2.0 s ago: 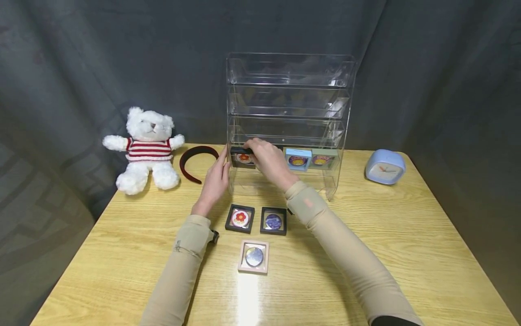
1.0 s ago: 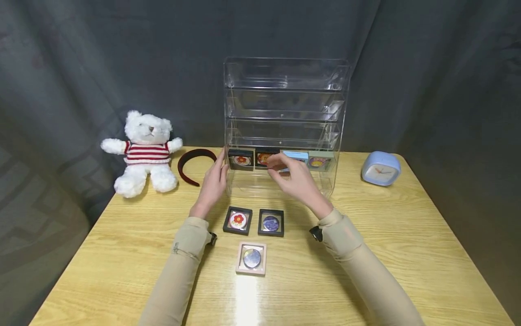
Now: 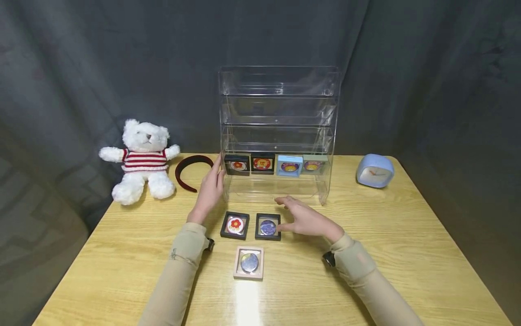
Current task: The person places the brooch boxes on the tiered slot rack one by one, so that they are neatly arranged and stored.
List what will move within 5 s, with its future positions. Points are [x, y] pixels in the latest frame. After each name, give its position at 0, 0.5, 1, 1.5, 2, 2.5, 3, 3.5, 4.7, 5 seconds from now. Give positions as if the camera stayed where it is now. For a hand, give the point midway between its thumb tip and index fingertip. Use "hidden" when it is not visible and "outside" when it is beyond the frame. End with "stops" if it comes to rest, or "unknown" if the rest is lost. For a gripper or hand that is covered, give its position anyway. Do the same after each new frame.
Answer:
black box with blue brooch: [268, 226] [268, 227] [268, 227] [271, 227] [277, 215] [290, 188] [304, 180] [309, 184] [307, 189] [307, 189]
right hand: [278, 215] [275, 224] [274, 229] [277, 218] [283, 207] [299, 182] [313, 175] [317, 179] [319, 183] [320, 183]

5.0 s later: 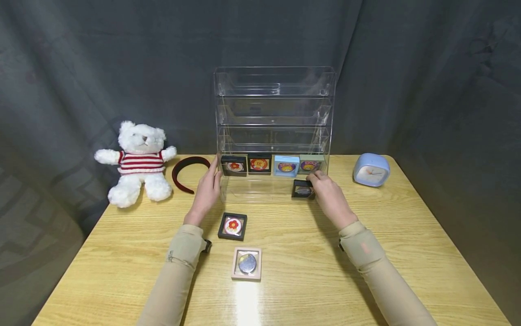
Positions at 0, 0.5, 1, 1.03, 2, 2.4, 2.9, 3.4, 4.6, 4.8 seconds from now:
pink brooch box: [247, 264] [247, 264] [247, 264] [247, 264] [247, 264] [247, 265] [246, 263] [245, 261] [254, 235] [262, 217]
right hand: [317, 183] [313, 182] [287, 190] [285, 192] [250, 259] [250, 270] [249, 268] [248, 264] [261, 228] [268, 212]

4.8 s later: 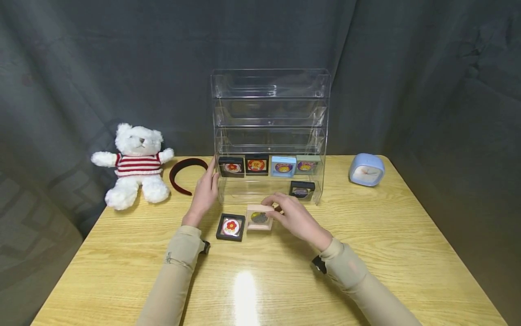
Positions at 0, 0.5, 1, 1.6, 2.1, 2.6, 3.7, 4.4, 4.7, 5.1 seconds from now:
pink brooch box: [260, 217] [274, 192] stops
right hand: [266, 212] [282, 188] [284, 185] [283, 188] [284, 188] [271, 188] [240, 225] [237, 228] [236, 230] [234, 234]

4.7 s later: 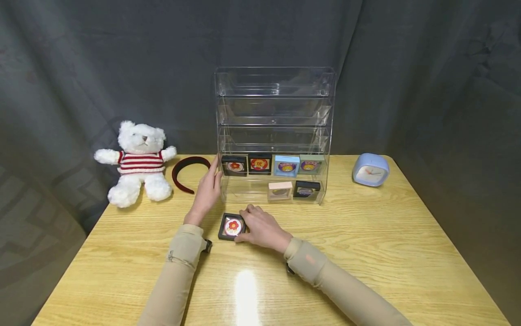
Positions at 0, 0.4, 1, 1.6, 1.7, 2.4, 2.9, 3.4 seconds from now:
black box with red flower brooch: [233, 226] [233, 229] [233, 230] [238, 216] [240, 207] [254, 189] stops
right hand: [239, 229] [237, 233] [238, 223] [244, 210] [247, 202] [258, 182] stops

